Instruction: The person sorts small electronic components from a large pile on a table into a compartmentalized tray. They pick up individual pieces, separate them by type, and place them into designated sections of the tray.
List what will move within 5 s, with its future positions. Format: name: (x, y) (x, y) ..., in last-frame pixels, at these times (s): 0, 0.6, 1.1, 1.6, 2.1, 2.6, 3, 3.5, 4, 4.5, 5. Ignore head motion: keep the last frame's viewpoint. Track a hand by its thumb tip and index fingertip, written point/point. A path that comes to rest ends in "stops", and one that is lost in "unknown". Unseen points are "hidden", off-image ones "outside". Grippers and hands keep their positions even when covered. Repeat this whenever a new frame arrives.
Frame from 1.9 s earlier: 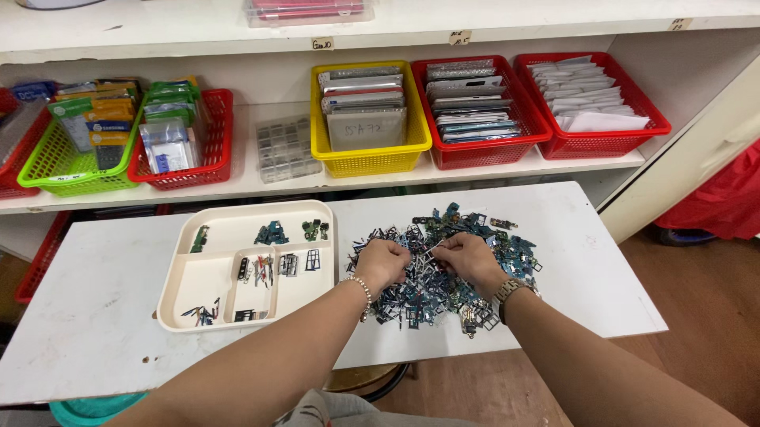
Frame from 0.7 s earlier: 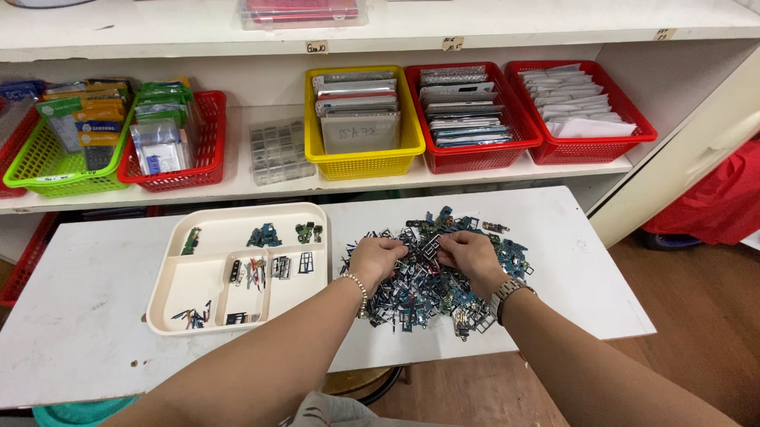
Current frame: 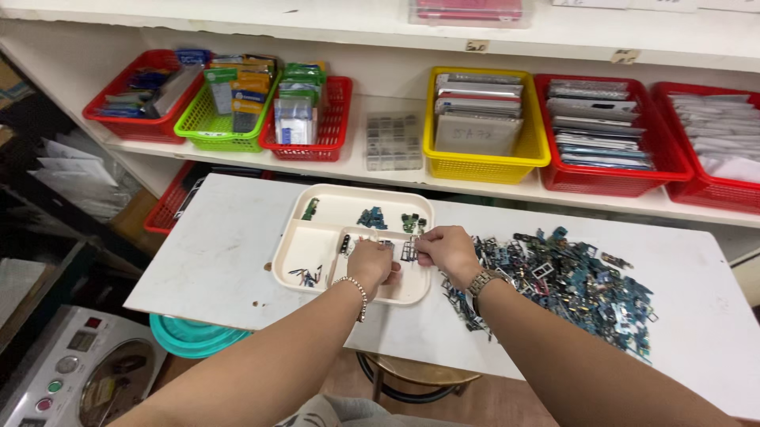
black SIM tray: (410, 250) (387, 249) (408, 252) stops
dark metal SIM tray: hidden hidden hidden (496, 269) (491, 258) (456, 247) (404, 242) (398, 249) stops
left hand: (390, 248)/(394, 252) (382, 277)/(385, 284) (471, 251)/(476, 258) (470, 268)/(467, 274) (480, 254)/(483, 262) (451, 247)/(451, 251) (402, 250)/(402, 257) (394, 250)/(395, 262) (429, 243)/(433, 252) (509, 261)/(510, 268) (538, 267)/(540, 268)
right hand: (417, 242)/(417, 244) (398, 244)/(397, 242) (513, 254)/(511, 260) (494, 281)/(497, 267) (496, 265)/(499, 258) (461, 248)/(461, 254) (409, 247)/(416, 241) (405, 247)/(406, 244) (436, 244)/(435, 240) (541, 282)/(544, 276) (563, 277)/(587, 254)

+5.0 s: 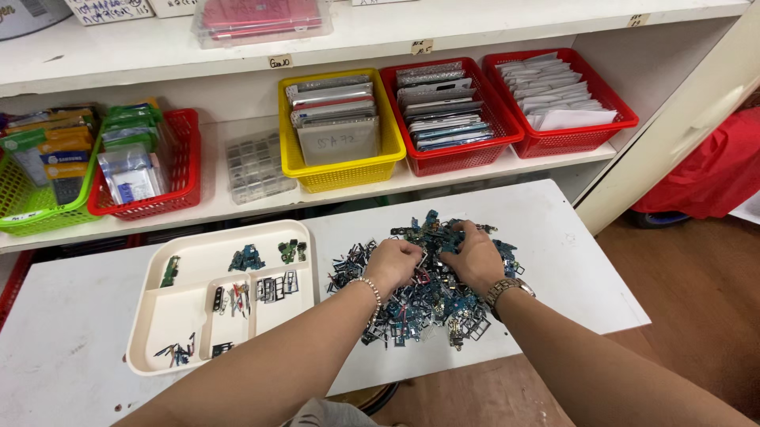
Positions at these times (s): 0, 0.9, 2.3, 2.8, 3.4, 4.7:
teal circuit board: (449, 241) (415, 247) (267, 253) (254, 266) (246, 252) (246, 255)
left hand: (418, 256)/(422, 255) (410, 246)/(413, 245) (258, 268)/(260, 260) (244, 273)/(246, 268) (242, 281)/(241, 256) (365, 270)/(368, 268)
right hand: (442, 258)/(458, 230) (424, 240)/(419, 236) (274, 261)/(280, 250) (262, 268)/(263, 267) (250, 255)/(258, 248) (397, 278)/(408, 264)

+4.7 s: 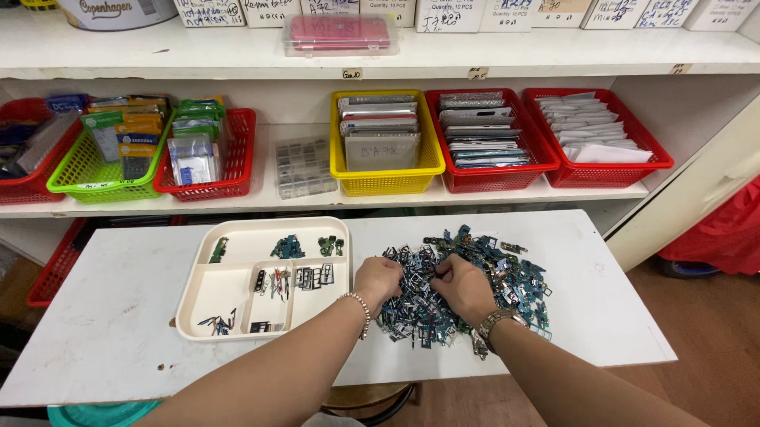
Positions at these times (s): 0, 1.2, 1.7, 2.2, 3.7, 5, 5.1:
tiny dark phone component: hidden (426, 271) (421, 259) (333, 256) hidden hidden hidden
left hand: (400, 273)/(402, 273) (417, 269)/(418, 270) (414, 267)/(420, 270) (328, 267)/(333, 274) (375, 278)/(378, 283) (431, 298)/(432, 299) (428, 293)/(427, 292)
right hand: (431, 284)/(441, 273) (431, 277)/(435, 275) (423, 251)/(417, 258) (333, 254)/(335, 256) (408, 270)/(406, 273) (442, 299)/(441, 301) (448, 295)/(444, 299)

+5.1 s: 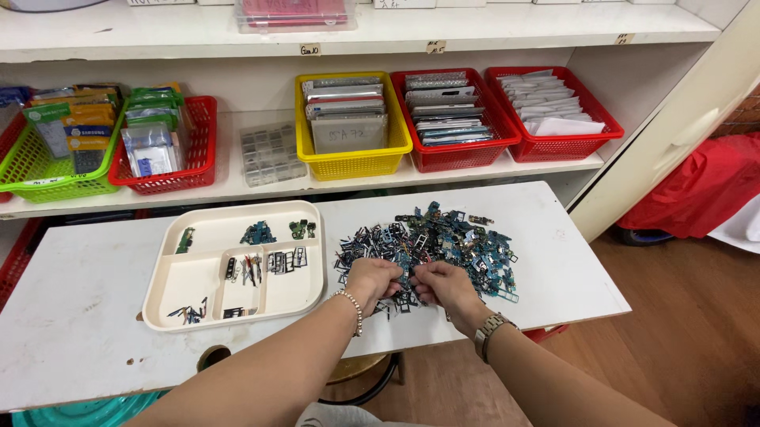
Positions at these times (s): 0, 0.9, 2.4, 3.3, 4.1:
teal circuit board: (406, 276) (293, 236) (247, 224) stops
left hand: (400, 270)/(399, 270) (293, 250)/(293, 247) (245, 233)/(243, 224) (345, 261)/(345, 256) (367, 269)/(367, 262)
right hand: (419, 270)/(416, 274) (300, 244)/(300, 247) (254, 229)/(266, 223) (371, 254)/(376, 247) (395, 263)/(392, 251)

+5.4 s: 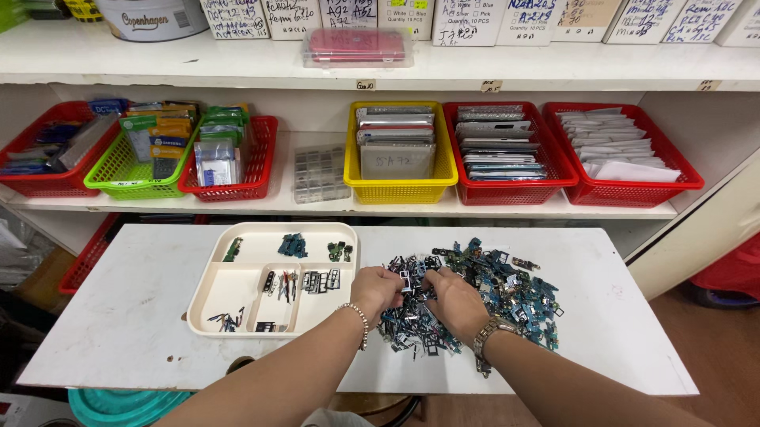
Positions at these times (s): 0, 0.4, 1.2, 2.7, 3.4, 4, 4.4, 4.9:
light blue SIM tray: (406, 281) (403, 281) (403, 282) (405, 275) (404, 267) (338, 271) (332, 274) (331, 277)
left hand: (401, 284)/(401, 285) (400, 285)/(400, 285) (402, 282)/(403, 287) (406, 278)/(405, 275) (399, 278)/(397, 271) (326, 286)/(333, 287) (334, 281)/(334, 283) (376, 272)/(381, 278)
right hand: (427, 308)/(428, 290) (428, 298)/(429, 290) (432, 279)/(435, 278) (423, 266)/(423, 261) (413, 266)/(414, 257) (345, 274)/(350, 264) (335, 264)/(340, 253) (422, 285)/(423, 278)

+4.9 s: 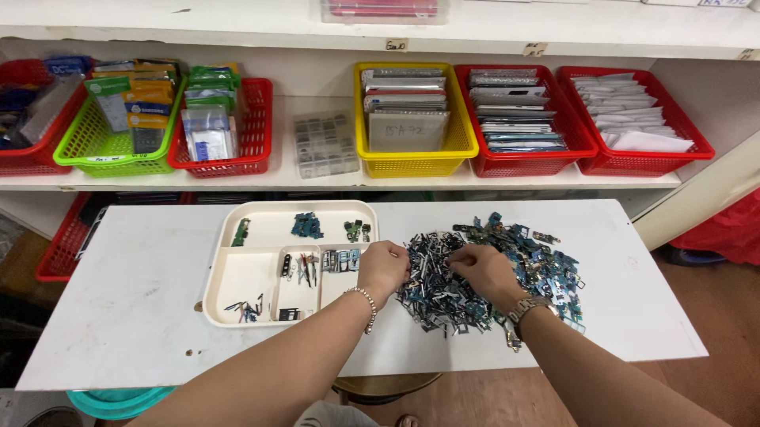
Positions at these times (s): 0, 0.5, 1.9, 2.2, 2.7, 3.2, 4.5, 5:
thin metallic button strip: hidden hidden (455, 249) (436, 255) (399, 246) (298, 264) (307, 265) (307, 265)
left hand: (403, 254)/(408, 259) (422, 272)/(415, 271) (428, 252)/(425, 255) (426, 250)/(426, 252) (391, 247)/(392, 245) (287, 260)/(289, 263) (371, 248)/(375, 244) (416, 267)/(414, 256)
right hand: (453, 266)/(452, 259) (450, 282)/(450, 275) (455, 247)/(452, 255) (446, 244)/(445, 251) (399, 249)/(399, 253) (302, 262)/(307, 266) (383, 244)/(383, 247) (451, 268)/(444, 259)

